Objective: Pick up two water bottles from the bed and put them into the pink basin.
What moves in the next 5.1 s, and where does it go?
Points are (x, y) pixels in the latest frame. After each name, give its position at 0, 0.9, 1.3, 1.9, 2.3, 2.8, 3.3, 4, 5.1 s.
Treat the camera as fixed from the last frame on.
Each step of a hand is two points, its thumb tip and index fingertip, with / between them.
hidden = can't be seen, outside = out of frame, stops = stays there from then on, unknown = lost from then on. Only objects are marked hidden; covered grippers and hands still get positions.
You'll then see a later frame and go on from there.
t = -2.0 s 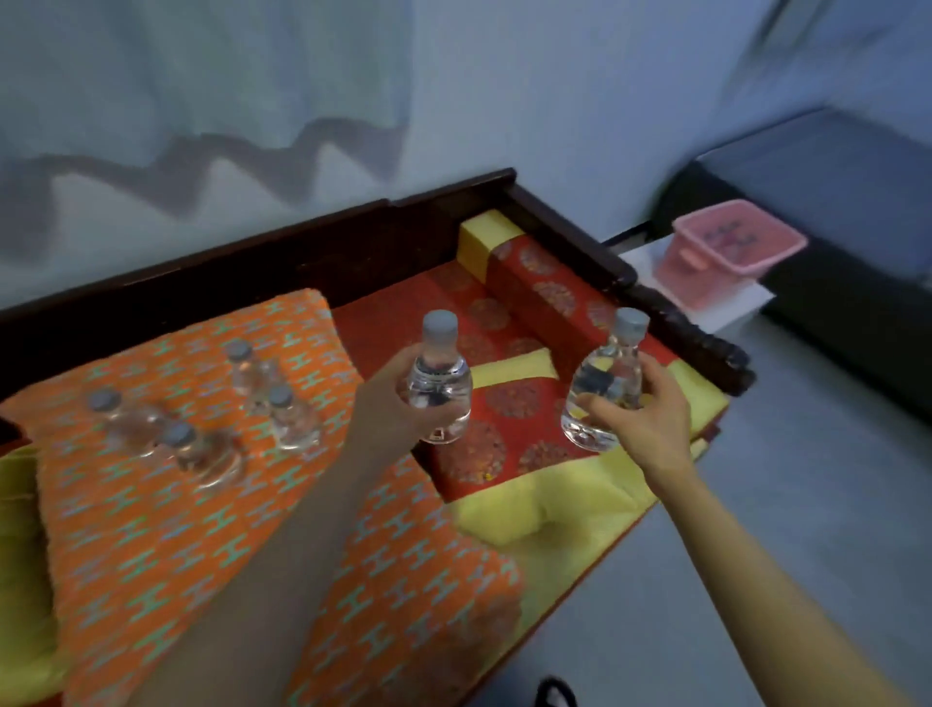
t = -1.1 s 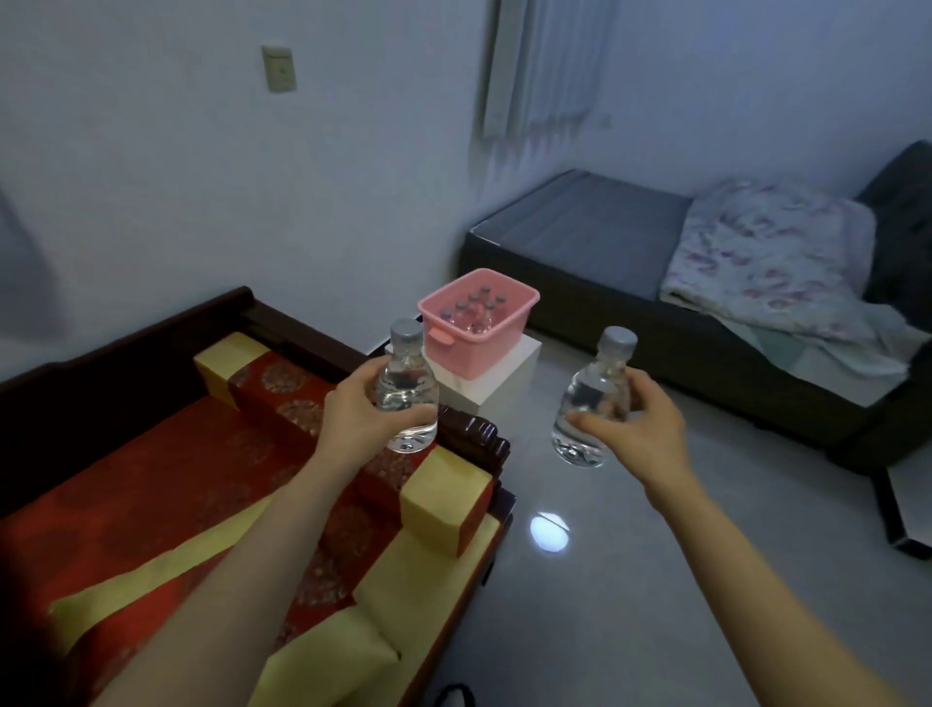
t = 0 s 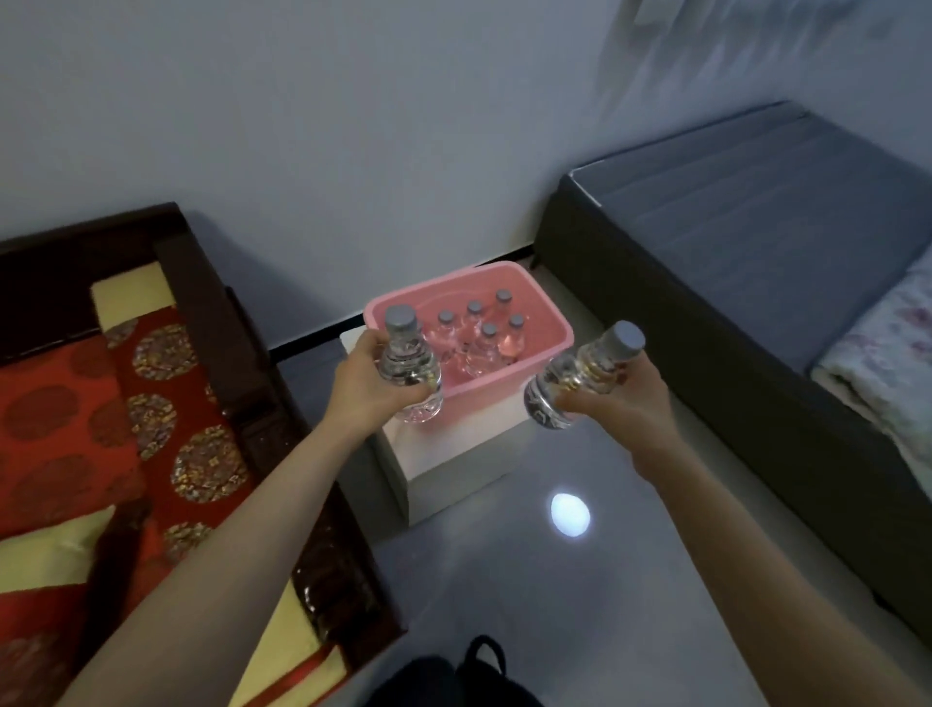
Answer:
clear water bottle with grey cap: (409, 367) (428, 334) (425, 359) (424, 372) (426, 365) (429, 369) (429, 369) hidden hidden
clear water bottle with grey cap: (580, 378) (503, 319) (462, 352) (452, 363) (456, 357) (459, 357) (459, 357) hidden hidden
left hand: (443, 393)/(403, 347) (457, 337)/(425, 321) (447, 347)/(421, 343) (437, 362)/(412, 355) (440, 357)/(422, 347) (434, 299)/(407, 294) (340, 204)/(320, 198) unknown
right hand: (555, 401)/(583, 352) (492, 322)/(500, 304) (458, 357)/(458, 336) (454, 361)/(447, 345) (455, 357)/(452, 344) (474, 257)/(472, 247) (468, 156)/(447, 143) outside unknown

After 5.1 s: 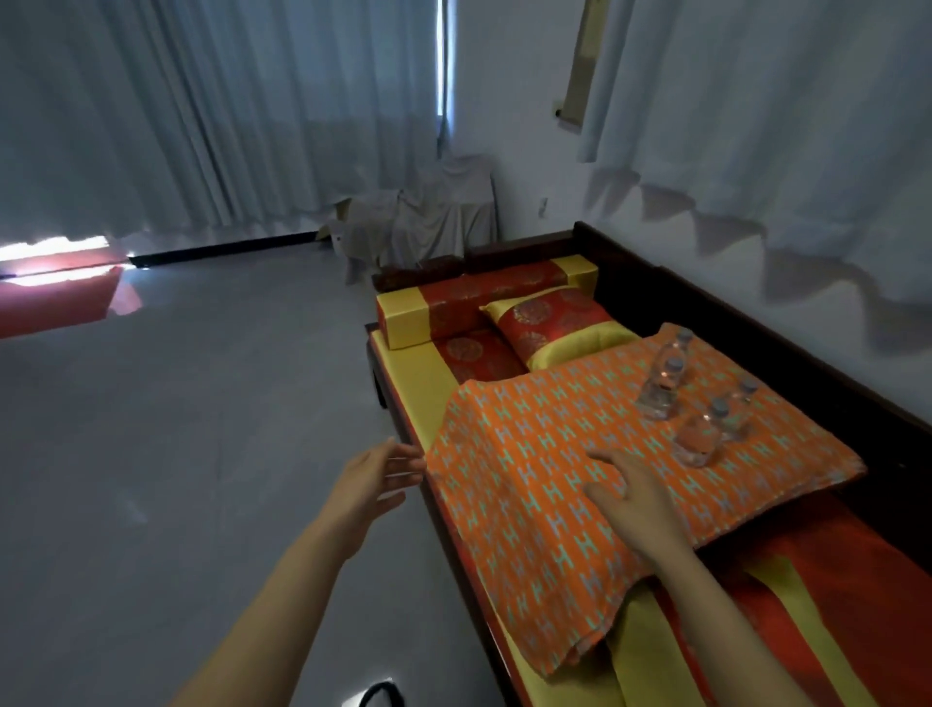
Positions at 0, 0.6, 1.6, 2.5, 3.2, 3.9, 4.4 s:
clear water bottle with grey cap: (660, 391) (660, 391) (654, 424) (641, 388) (797, 494) outside outside
clear water bottle with grey cap: (700, 434) (700, 434) (701, 460) (718, 433) (893, 658) hidden hidden
left hand: (398, 440)/(422, 456) (554, 338)/(561, 349) (663, 392)/(670, 374) (645, 353)/(656, 333) (747, 439)/(780, 418) outside unknown
right hand: (580, 486)/(582, 459) (654, 447)/(667, 435) (680, 421)/(728, 425) (694, 382)/(718, 392) (814, 527)/(916, 604) unknown

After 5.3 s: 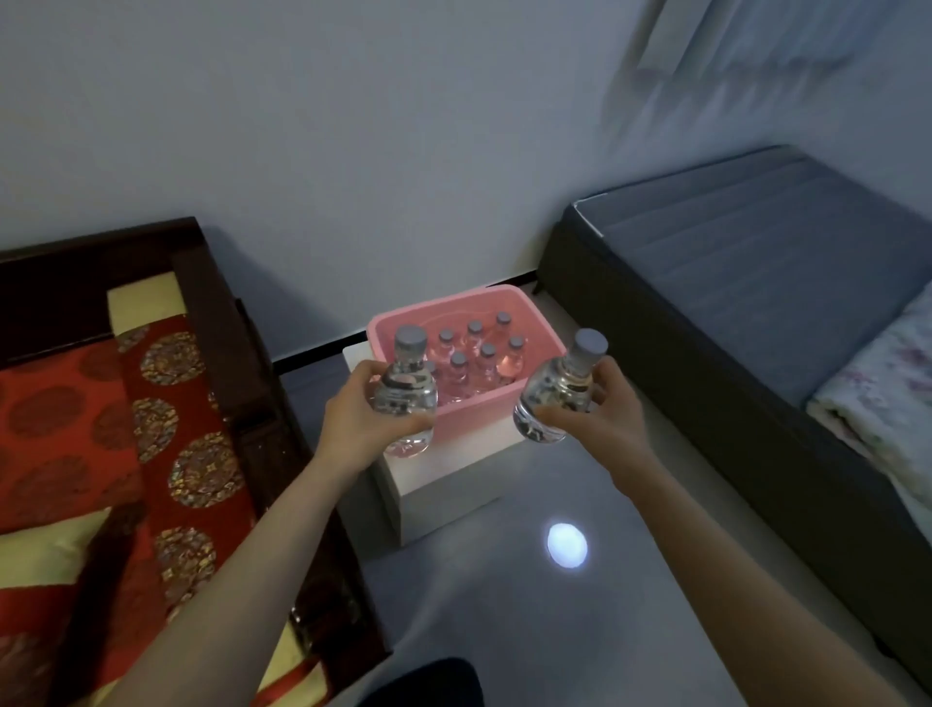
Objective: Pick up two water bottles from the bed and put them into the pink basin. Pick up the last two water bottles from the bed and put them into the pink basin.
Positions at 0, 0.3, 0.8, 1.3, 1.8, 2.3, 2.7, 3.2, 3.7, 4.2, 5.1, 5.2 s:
clear water bottle with grey cap: (408, 392) (465, 344) (485, 327) (484, 369) (491, 383) (490, 377) (492, 371) (502, 355) hidden hidden hidden hidden
clear water bottle with grey cap: (559, 389) (581, 333) (548, 306) (517, 347) (513, 367) (516, 353) (521, 353) (528, 342) hidden hidden hidden hidden
left hand: (435, 424)/(402, 380) (488, 376)/(451, 339) (500, 356)/(470, 330) (481, 392)/(480, 364) (475, 391)/(491, 375) (486, 390)/(490, 380) (492, 386)/(494, 372) (465, 325)/(456, 320) (207, 215)/(182, 217) unknown
right hand: (536, 412)/(567, 361) (557, 363)/(577, 322) (534, 336)/(537, 313) (526, 373)/(511, 357) (523, 377)/(498, 374) (517, 371)/(512, 368) (526, 364)/(526, 368) (513, 283)/(504, 286) (340, 188)/(299, 189) outside unknown

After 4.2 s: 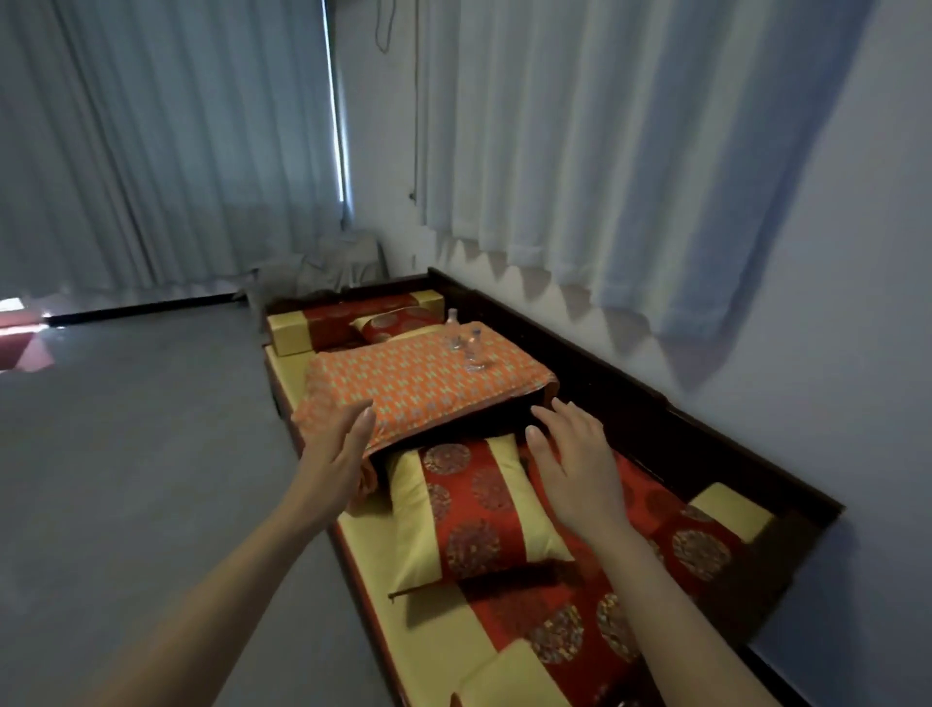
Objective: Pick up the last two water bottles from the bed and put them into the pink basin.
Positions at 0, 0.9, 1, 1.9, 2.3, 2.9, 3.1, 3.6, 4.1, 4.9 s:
clear water bottle with grey cap: (454, 329) (454, 329) (454, 329) (454, 329) (454, 329) (450, 331) (451, 333) (445, 322) (434, 344) (450, 485)
clear water bottle with grey cap: (476, 350) (476, 350) (476, 350) (476, 350) (476, 350) (472, 349) (473, 351) (464, 344) (426, 381) (377, 576)
left hand: (372, 405)/(378, 395) (189, 327)/(196, 326) (184, 319)/(194, 320) (324, 284)/(325, 283) (392, 295)/(397, 298) (444, 331)/(456, 324) (446, 334)/(456, 328) (443, 319)/(451, 315) (419, 345)/(436, 335) (417, 490)/(458, 472)
right hand: (531, 426)/(531, 405) (309, 348)/(320, 335) (303, 342)/(314, 328) (395, 324)/(406, 315) (428, 331)/(448, 330) (456, 335)/(474, 337) (458, 338)/(476, 340) (454, 337)/(464, 330) (417, 368)/(429, 367) (375, 556)/(384, 572)

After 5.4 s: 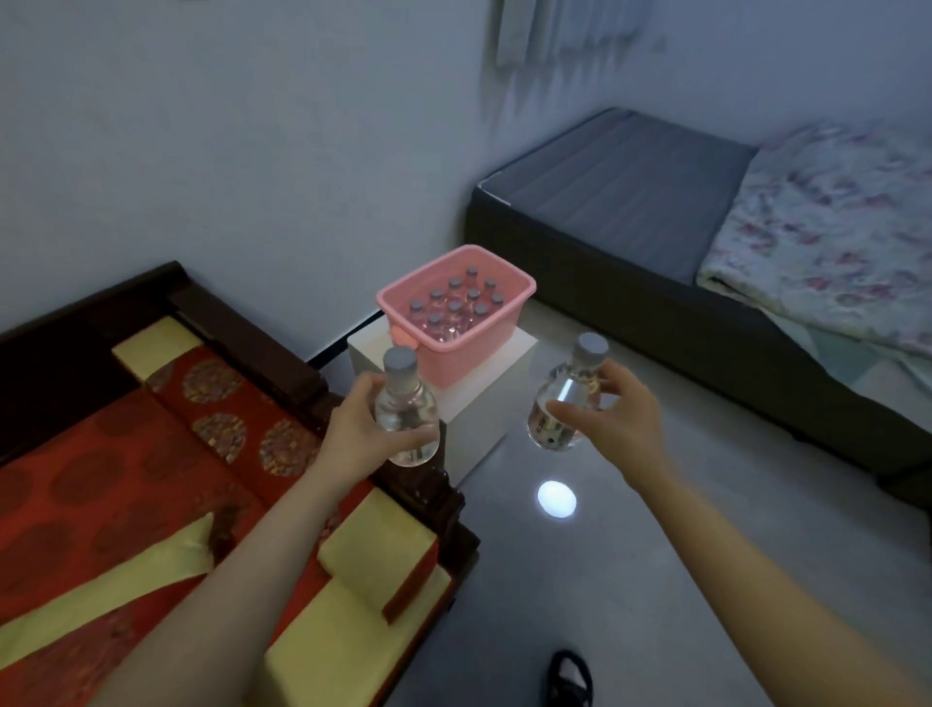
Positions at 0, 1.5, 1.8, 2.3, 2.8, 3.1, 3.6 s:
clear water bottle with grey cap: (406, 408) (453, 275) (445, 289) (443, 285) (446, 300) (449, 316) (449, 335)
clear water bottle with grey cap: (566, 395) (493, 260) (473, 294) (466, 315) stops
left hand: (434, 436)/(400, 393) (475, 280)/(441, 272) (465, 293)/(435, 285) (461, 284)/(440, 284) (454, 301)/(443, 300) (453, 323)/(448, 314) (441, 338)/(439, 333)
right hand: (550, 404)/(574, 367) (495, 274)/(485, 256) (480, 309)/(463, 300) (471, 315)/(471, 318) (477, 318)/(461, 322) (484, 304)/(465, 306) (491, 308)/(474, 307)

